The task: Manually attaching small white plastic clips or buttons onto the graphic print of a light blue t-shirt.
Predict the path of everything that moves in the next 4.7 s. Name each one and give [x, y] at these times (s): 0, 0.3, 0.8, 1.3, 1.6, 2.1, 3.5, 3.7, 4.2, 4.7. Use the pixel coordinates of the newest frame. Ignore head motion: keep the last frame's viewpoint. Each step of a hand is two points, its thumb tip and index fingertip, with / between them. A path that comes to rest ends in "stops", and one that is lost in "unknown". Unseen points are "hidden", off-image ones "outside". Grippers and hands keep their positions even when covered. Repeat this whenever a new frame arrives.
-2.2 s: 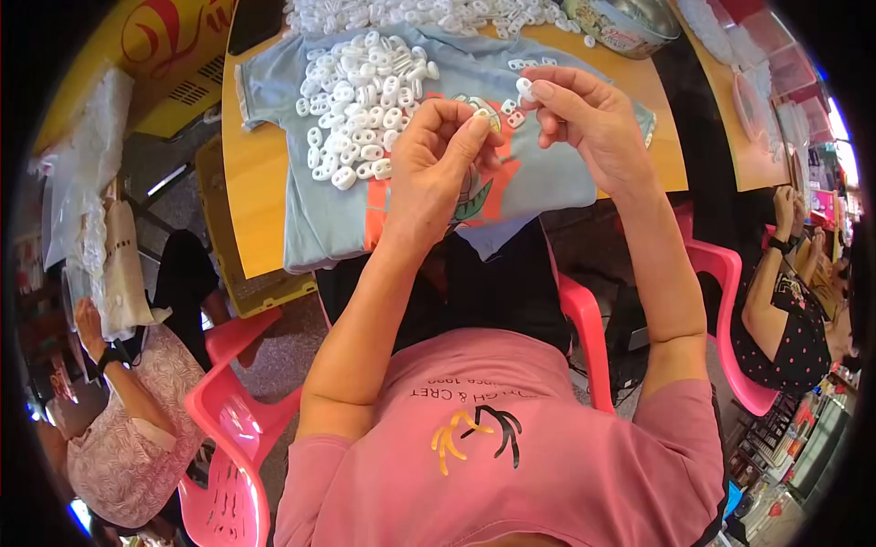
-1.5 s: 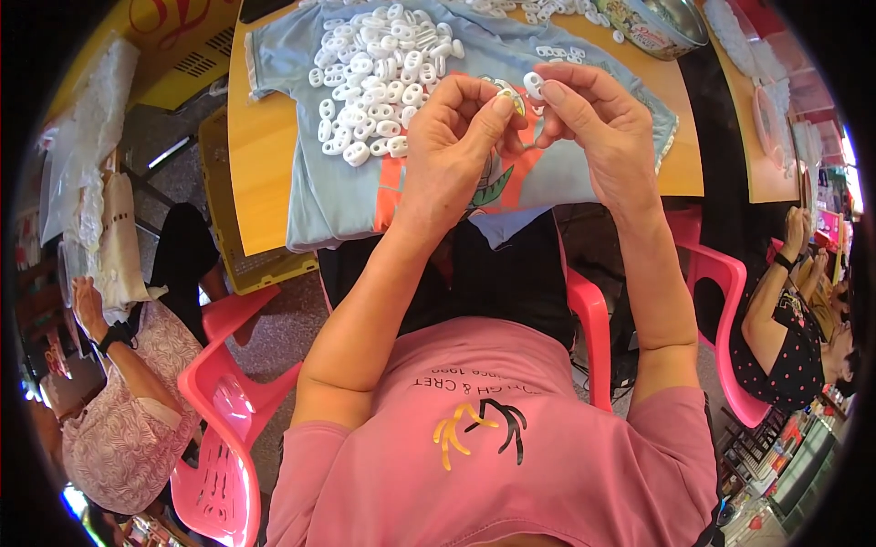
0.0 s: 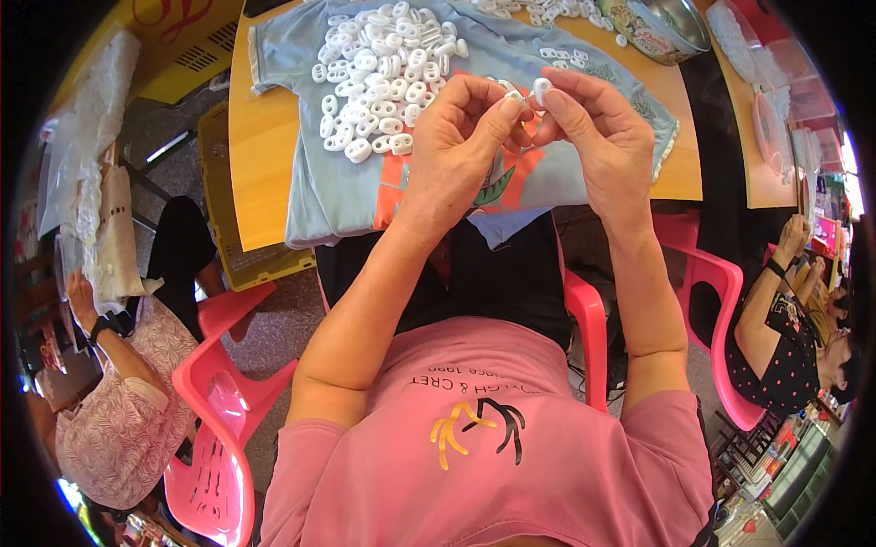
white oval plastic shell: [542, 90] [539, 91] [527, 91] [531, 84] [531, 83] [519, 89] [489, 97] [245, 73] hidden hidden
left hand: [514, 101]/[512, 104] [514, 102]/[514, 105] [512, 97]/[511, 110] [515, 101]/[512, 114] [516, 102]/[513, 112] [515, 101]/[512, 114] [491, 95]/[519, 79] [260, 75]/[275, 38] [208, 193]/[191, 185] [391, 113]/[395, 75]
right hand: [556, 97]/[545, 75] [549, 101]/[541, 77] [542, 100]/[534, 76] [544, 93]/[537, 68] [543, 91]/[536, 70] [534, 94]/[525, 74] [525, 108]/[515, 57] [572, 84]/[559, 50] [558, 16]/[559, 10] [530, 16]/[538, 15]

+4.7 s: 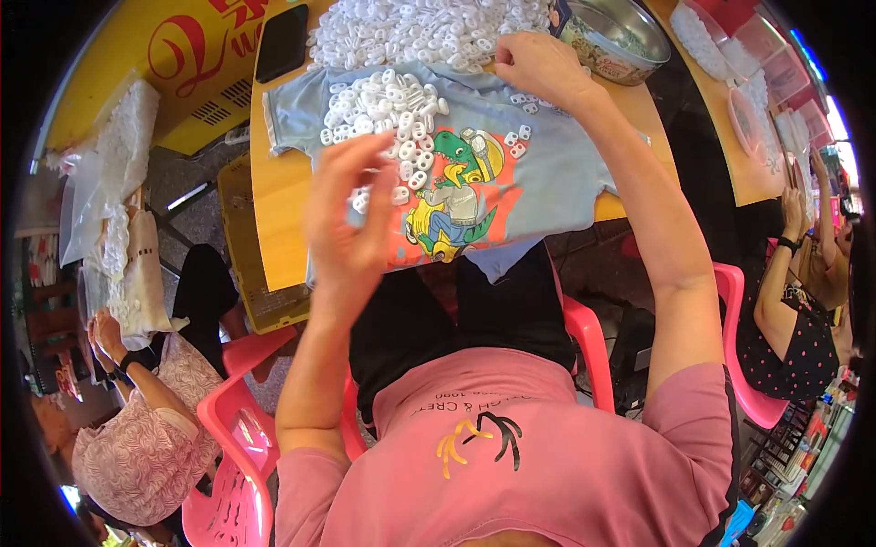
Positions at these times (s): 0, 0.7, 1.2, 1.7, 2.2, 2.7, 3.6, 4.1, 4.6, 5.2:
small white plastic insert: hidden [507, 76] [517, 147] [517, 157] [523, 167] [525, 166] [525, 163] [525, 162] [519, 148] [514, 142]
tiny metal spring: hidden hidden hidden hidden hidden hidden hidden [585, 106] [530, 137] hidden
left hand: [389, 172]/[388, 140] [499, 143]/[504, 126] [508, 155]/[508, 139] [515, 163]/[512, 158] [518, 170]/[513, 167] [518, 171]/[513, 167] [518, 167]/[513, 164] [520, 168]/[514, 164] [515, 149]/[513, 150] [508, 144]/[509, 147]
right hand: [505, 65]/[512, 62] [517, 71]/[504, 57] [531, 146]/[514, 133] [534, 158]/[528, 148] [605, 124]/[608, 118] [591, 123]/[594, 118] [598, 112]/[600, 106] [594, 111]/[596, 105] [546, 137]/[534, 126] unknown

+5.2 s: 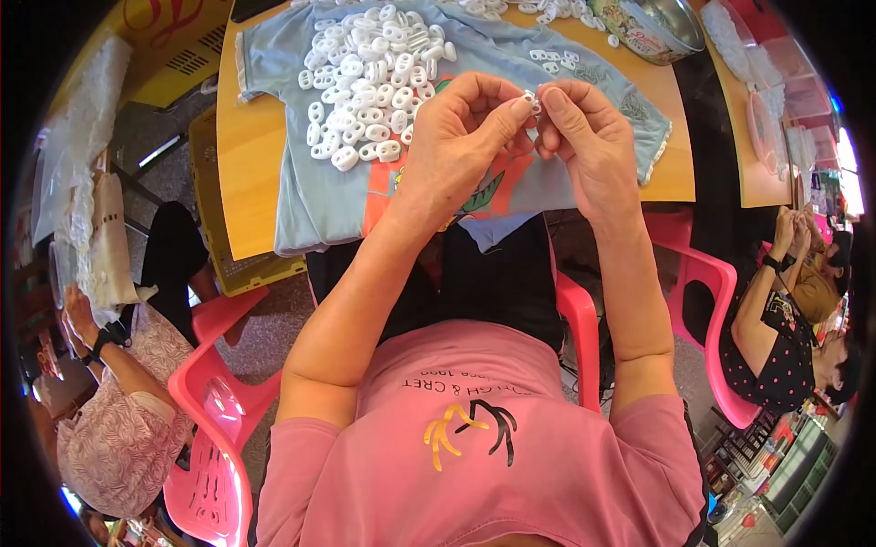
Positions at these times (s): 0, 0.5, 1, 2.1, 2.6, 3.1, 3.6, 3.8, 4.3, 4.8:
small white plastic insert: [531, 101] [528, 101] [525, 98] [515, 92] [524, 98] [536, 121] [532, 110] [532, 114] [526, 114] [547, 131]
tiny metal spring: hidden hidden hidden hidden hidden [543, 123] [541, 113] [540, 117] [550, 124] [560, 131]
left hand: [525, 102]/[523, 105] [523, 101]/[519, 105] [519, 98]/[516, 102] [515, 93]/[508, 95] [519, 99]/[516, 107] [531, 121]/[525, 124] [525, 108]/[521, 114] [526, 115]/[522, 121] [524, 112]/[519, 119] [539, 126]/[533, 129]

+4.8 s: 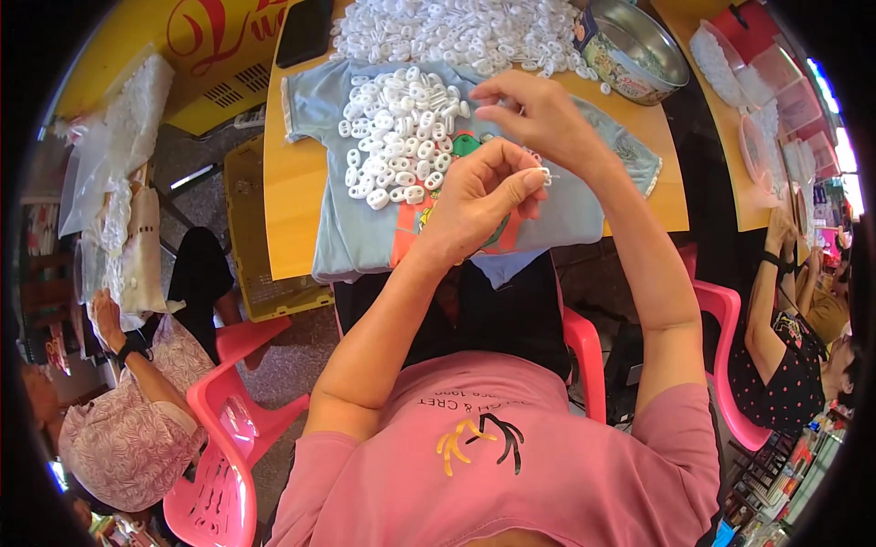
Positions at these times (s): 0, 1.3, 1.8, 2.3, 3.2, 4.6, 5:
small white plastic insert: [545, 176] [507, 148] [514, 153] [511, 149] [511, 146] hidden hidden
white oval plastic shell: hidden [530, 126] [545, 138] [534, 139] [524, 138] [495, 152] [485, 144]
left hand: [537, 173]/[533, 176] [504, 149]/[506, 154] [511, 154]/[511, 157] [509, 151]/[509, 154] [509, 150]/[506, 157] [493, 160]/[531, 151] [480, 146]/[503, 129]
right hand: [490, 107]/[484, 94] [544, 132]/[537, 120] [561, 139]/[546, 128] [550, 145]/[538, 125] [536, 149]/[533, 127] [525, 164]/[525, 106] [516, 155]/[509, 110]

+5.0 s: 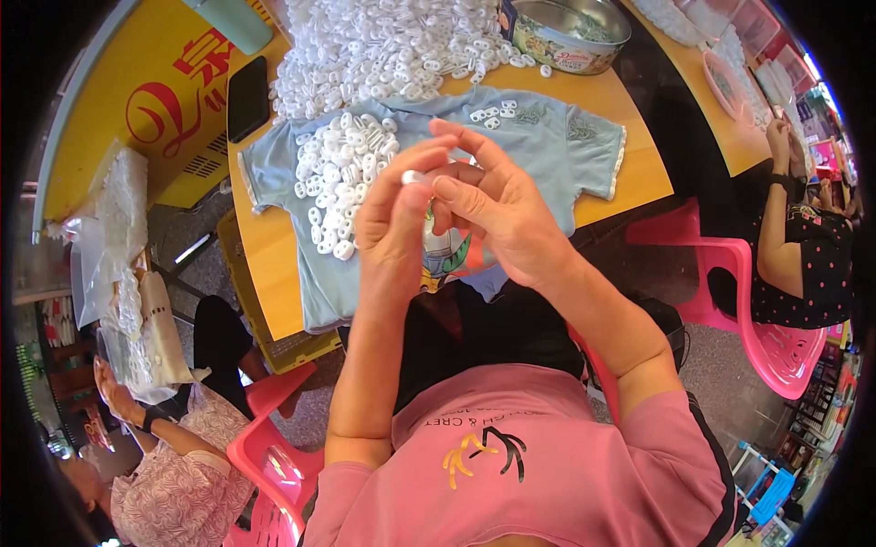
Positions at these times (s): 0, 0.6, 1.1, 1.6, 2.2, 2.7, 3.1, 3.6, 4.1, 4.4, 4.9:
small white plastic insert: hidden hidden [488, 146] [488, 155] [479, 176] [482, 181] [477, 180] [471, 179] [471, 179] [464, 175] [459, 171]
tiny metal spring: hidden hidden hidden hidden hidden hidden hidden hidden hidden [552, 102] [474, 162]
left hand: [407, 182]/[430, 156] [228, 294]/[220, 286] [314, 239]/[305, 210] [484, 173]/[484, 168] [476, 184]/[477, 182] [480, 197]/[480, 167] [482, 200]/[480, 181] [469, 190]/[466, 181] [470, 189]/[467, 182] [463, 183]/[460, 176] [457, 179]/[458, 175]
right hand: [448, 179]/[437, 131] [504, 148]/[502, 137] [500, 158]/[501, 145] [500, 153]/[490, 155] [490, 179]/[485, 174] [495, 180]/[485, 168] [489, 185]/[488, 172] [562, 118]/[561, 111] [560, 116]/[559, 107] [562, 111]/[557, 101] [489, 156]/[474, 154]

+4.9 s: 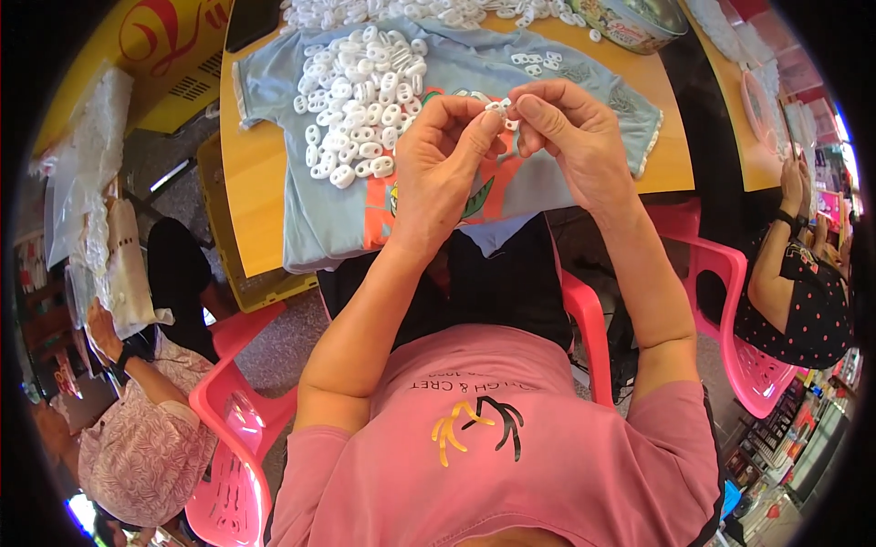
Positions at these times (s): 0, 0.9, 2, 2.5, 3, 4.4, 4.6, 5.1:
tiny metal spring: [513, 104] hidden [503, 110] [500, 114] hidden hidden [493, 108] hidden
right hand: [532, 100]/[514, 96] [516, 97]/[506, 94] [519, 112]/[519, 103] [511, 118]/[515, 106] [517, 106]/[528, 105] [496, 107]/[510, 106] [505, 107]/[518, 103] [501, 119]/[518, 118]

